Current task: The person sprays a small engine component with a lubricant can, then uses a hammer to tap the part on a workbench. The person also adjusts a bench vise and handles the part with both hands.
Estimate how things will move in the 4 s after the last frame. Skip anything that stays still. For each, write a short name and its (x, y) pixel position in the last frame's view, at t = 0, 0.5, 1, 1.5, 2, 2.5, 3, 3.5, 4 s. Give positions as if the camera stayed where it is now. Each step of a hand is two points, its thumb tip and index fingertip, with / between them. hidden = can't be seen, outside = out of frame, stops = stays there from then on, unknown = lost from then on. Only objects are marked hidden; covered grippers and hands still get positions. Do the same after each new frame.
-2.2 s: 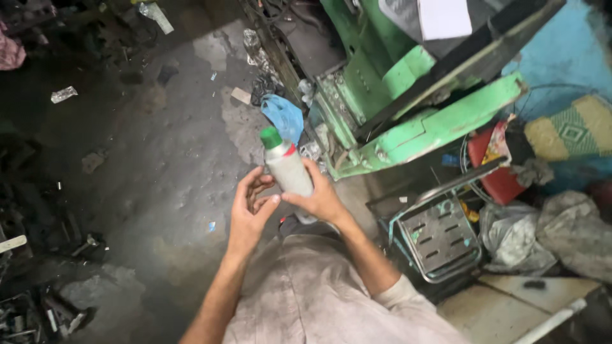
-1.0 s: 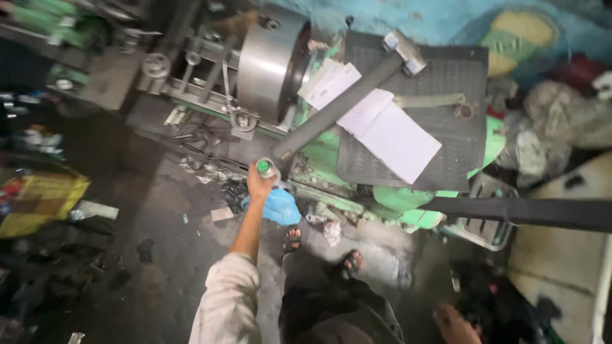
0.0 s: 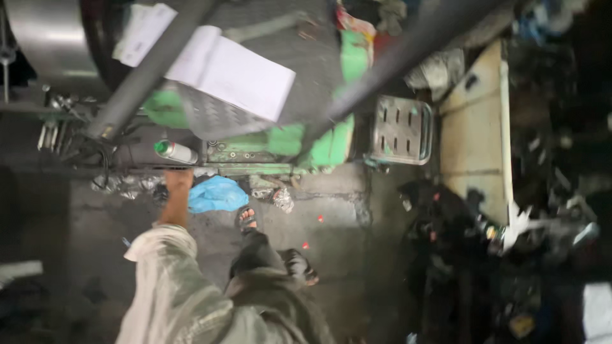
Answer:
left hand: (198, 151)/(171, 142) (318, 245)/(306, 216) (456, 294)/(459, 276) outside outside outside outside outside outside
right hand: (344, 294)/(344, 289) (382, 330)/(378, 323) outside outside outside outside outside outside outside

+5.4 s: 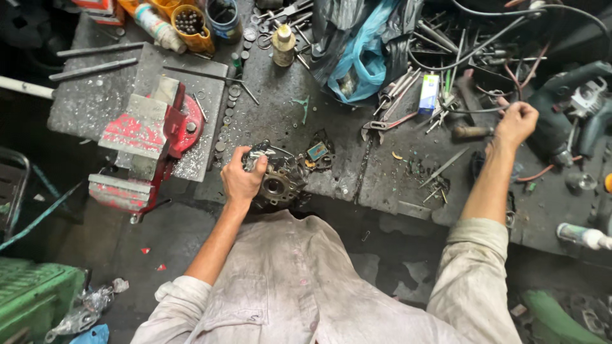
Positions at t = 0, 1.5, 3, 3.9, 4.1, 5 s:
small flat steel hammer: (472, 103) (464, 103) (340, 167) (532, 214) (372, 173) (505, 187)
right hand: (522, 82)/(526, 84) (461, 93)/(465, 91) (342, 172)/(333, 167) (534, 227)/(515, 188) (374, 181)/(369, 171) (458, 186)/(430, 175)

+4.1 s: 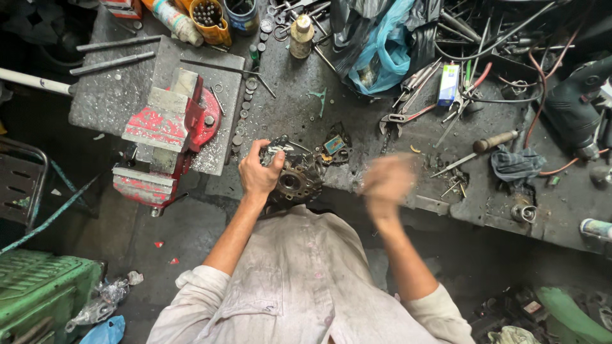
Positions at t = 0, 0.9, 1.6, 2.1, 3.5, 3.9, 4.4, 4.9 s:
small flat steel hammer: (392, 167) (537, 181) (399, 145) (347, 167) (341, 164) (566, 208) (378, 155) (565, 195)
right hand: (395, 175)/(388, 165) (485, 180)/(455, 169) (391, 157)/(389, 160) (347, 171)/(344, 184) (350, 173)/(349, 183) (516, 186)/(488, 172) (362, 172)/(359, 179) (539, 185)/(510, 166)

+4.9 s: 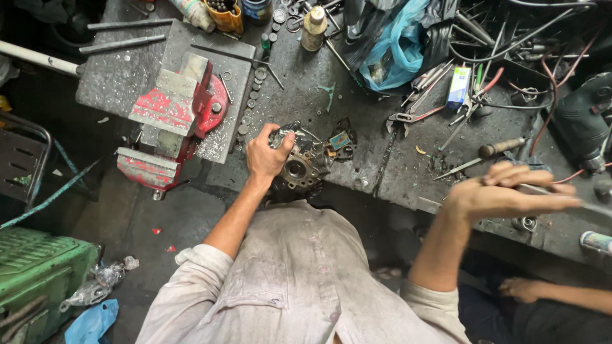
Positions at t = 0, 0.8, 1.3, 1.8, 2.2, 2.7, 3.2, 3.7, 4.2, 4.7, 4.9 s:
small flat steel hammer: (574, 202) (362, 162) (346, 170) (352, 143) (347, 134) (342, 144) (396, 65) (345, 140) (446, 66) (361, 126) (483, 157)
right hand: (547, 190)/(519, 169) (363, 177)/(360, 187) (345, 186)/(344, 194) (357, 161)/(360, 146) (355, 140)/(362, 134) (348, 157)/(355, 149) (403, 106)/(405, 90) (353, 155)/(357, 142) (421, 115)/(421, 98) (383, 140)/(376, 138) (473, 163)/(464, 147)

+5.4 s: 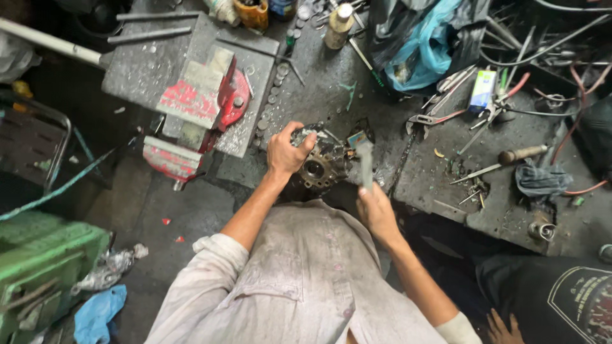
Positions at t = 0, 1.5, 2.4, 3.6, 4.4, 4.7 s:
metal engine cylinder head: (317, 161) (319, 162) (321, 160) (328, 153) (334, 151) (329, 155)
small flat steel hammer: (366, 167) (443, 153) (379, 160) (406, 164) (384, 156) (393, 158)
left hand: (313, 133)/(301, 127) (317, 131)/(304, 127) (319, 131)/(307, 126) (333, 127)/(314, 121) (337, 122)/(319, 119) (330, 128)/(315, 123)
right hand: (362, 190)/(362, 196) (436, 178)/(423, 183) (371, 178)/(369, 188) (388, 178)/(391, 180) (379, 172)/(377, 167) (402, 162)/(388, 161)

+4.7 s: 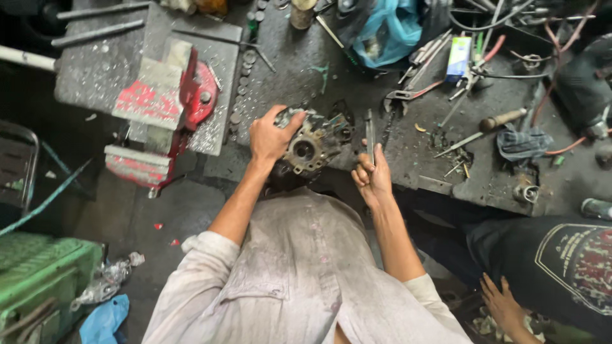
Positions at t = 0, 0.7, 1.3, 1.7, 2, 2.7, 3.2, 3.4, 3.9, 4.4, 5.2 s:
metal engine cylinder head: (305, 143) (297, 155) (299, 151) (301, 150) stops
small flat steel hammer: (370, 139) (345, 140) (374, 141) (378, 138) (348, 158) (365, 165) (350, 165) (366, 155) (370, 134) (358, 86) (351, 128)
left hand: (301, 115)/(287, 111) (291, 131)/(279, 121) (294, 129)/(280, 121) (296, 127)/(281, 120) (296, 126)/(282, 120) (295, 127)/(281, 120) (295, 132)/(281, 124) stops
right hand: (380, 141)/(366, 142) (369, 148)/(353, 156) (381, 148)/(366, 153) (386, 146)/(371, 151) (366, 160)/(351, 169) (378, 166)/(365, 170) (356, 168)/(347, 174) (366, 163)/(355, 168) (365, 152)/(357, 155) (368, 104)/(378, 95) (361, 140)/(373, 131)

